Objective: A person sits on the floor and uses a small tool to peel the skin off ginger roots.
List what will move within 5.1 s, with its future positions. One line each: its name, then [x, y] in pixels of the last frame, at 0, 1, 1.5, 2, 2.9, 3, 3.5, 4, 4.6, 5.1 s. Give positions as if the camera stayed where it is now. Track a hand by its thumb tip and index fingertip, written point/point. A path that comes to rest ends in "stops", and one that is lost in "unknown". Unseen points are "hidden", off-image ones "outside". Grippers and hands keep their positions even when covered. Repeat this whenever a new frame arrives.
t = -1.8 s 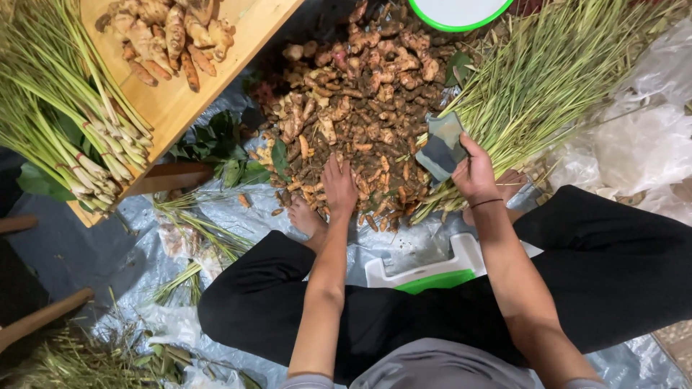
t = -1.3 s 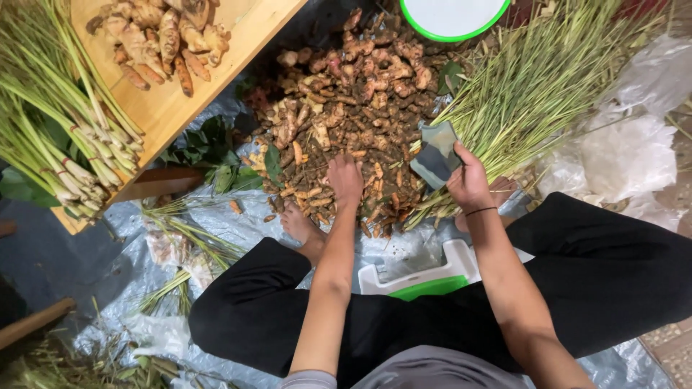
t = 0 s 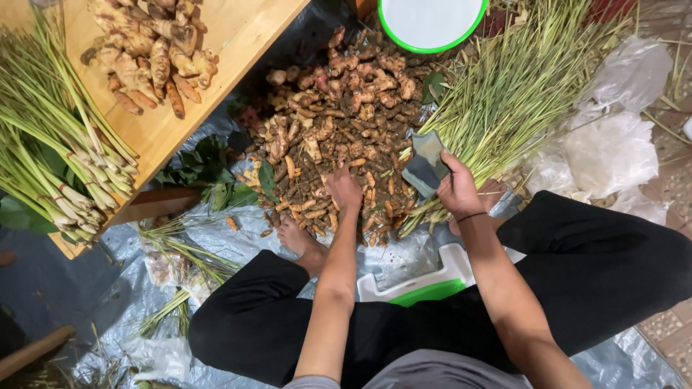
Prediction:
small handful of brown roots: hidden hidden hidden [345, 175] [356, 178] [358, 178] [360, 180] [365, 188] [345, 183] [346, 177]
left hand: [352, 178]/[350, 168] [354, 167]/[349, 163] [349, 174]/[346, 172] [338, 169]/[342, 164] [367, 176]/[356, 168] [368, 178]/[358, 169] [368, 179]/[360, 170] [362, 179]/[368, 168] [345, 167]/[329, 163] [364, 187]/[357, 173]

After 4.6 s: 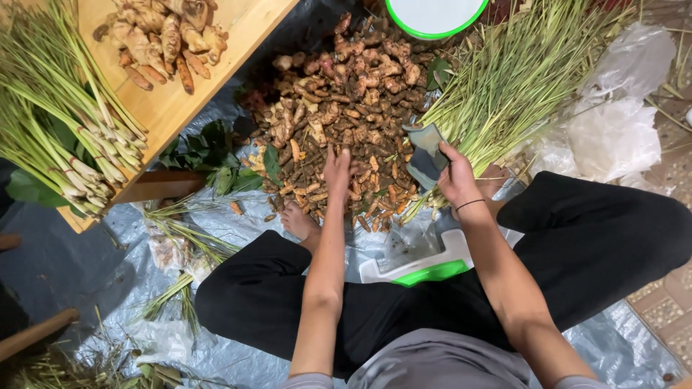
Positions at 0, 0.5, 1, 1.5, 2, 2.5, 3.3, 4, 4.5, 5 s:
gray-green scouring pad: [426, 156] [420, 148] [422, 148] [419, 152] [409, 165] [407, 174] [403, 165] [410, 162] [406, 160] [409, 168]
small handful of brown roots: [346, 166] [347, 161] [349, 156] [351, 157] [382, 152] stops
left hand: [346, 149]/[330, 147] [365, 173]/[358, 159] [343, 148]/[338, 141] [346, 146]/[351, 143] [383, 151]/[386, 138] [396, 155]/[397, 145] [384, 147]/[391, 145] [395, 156]/[397, 153] [388, 148]/[387, 172] [388, 150]/[391, 147]
right hand: [442, 142]/[435, 146] [437, 132]/[430, 138] [436, 128]/[427, 133] [435, 140]/[431, 143] [409, 152]/[407, 149] [399, 157]/[401, 156] [413, 140]/[408, 138] [404, 149]/[404, 145] [406, 150]/[405, 147] [400, 154]/[400, 152]

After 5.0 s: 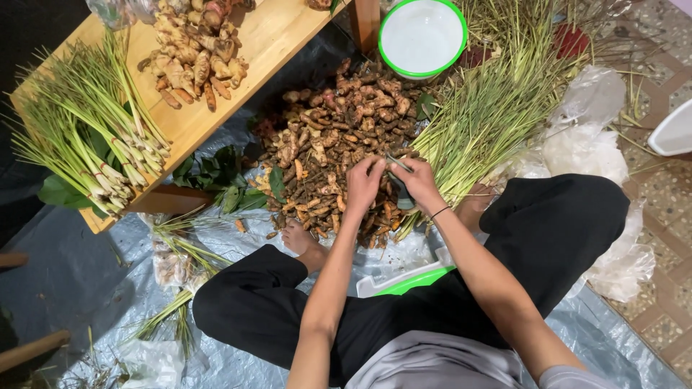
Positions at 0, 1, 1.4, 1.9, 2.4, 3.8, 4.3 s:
left hand: [381, 161]/[383, 160] [386, 164]/[384, 178] [380, 161]/[386, 161] [383, 164]/[385, 152] [386, 164]/[388, 160] [375, 160]/[380, 150] [375, 160]/[378, 148]
right hand: [391, 167]/[390, 166] [392, 162]/[393, 163] [411, 150]/[403, 153] [391, 162]/[394, 155] [395, 162]/[393, 163] [400, 155]/[395, 156] [414, 149]/[408, 155]

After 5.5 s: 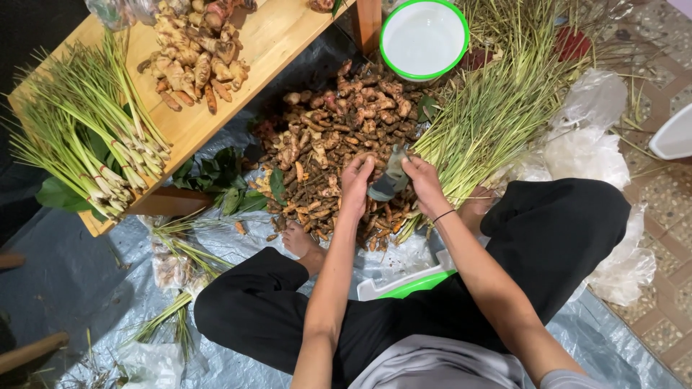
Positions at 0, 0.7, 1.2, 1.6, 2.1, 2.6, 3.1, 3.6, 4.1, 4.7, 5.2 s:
gray-green scouring pad: [390, 176] [386, 194] [374, 181] [378, 183] [393, 182] [393, 181] [398, 183] [398, 181] stops
small handful of brown roots: [370, 163] [374, 162] [352, 155] [351, 157] [358, 161] [377, 163] [380, 167] stops
left hand: [371, 158]/[375, 154] [373, 158]/[384, 157] [352, 148]/[363, 150] [347, 150]/[358, 148] [360, 152]/[369, 150] [378, 159]/[382, 155] [384, 166]/[387, 159] [389, 171]/[390, 171] [387, 163]/[386, 183] [382, 165]/[386, 165] [388, 171]/[392, 168]
right hand: [404, 157]/[398, 158] [388, 175]/[387, 173] [394, 181]/[396, 175] [399, 169]/[395, 162] [401, 164]/[394, 162] [390, 173]/[389, 167] [395, 170]/[395, 165] [396, 166]/[397, 167] [399, 164]/[400, 165] [394, 168]/[396, 163] [397, 169]/[399, 161]

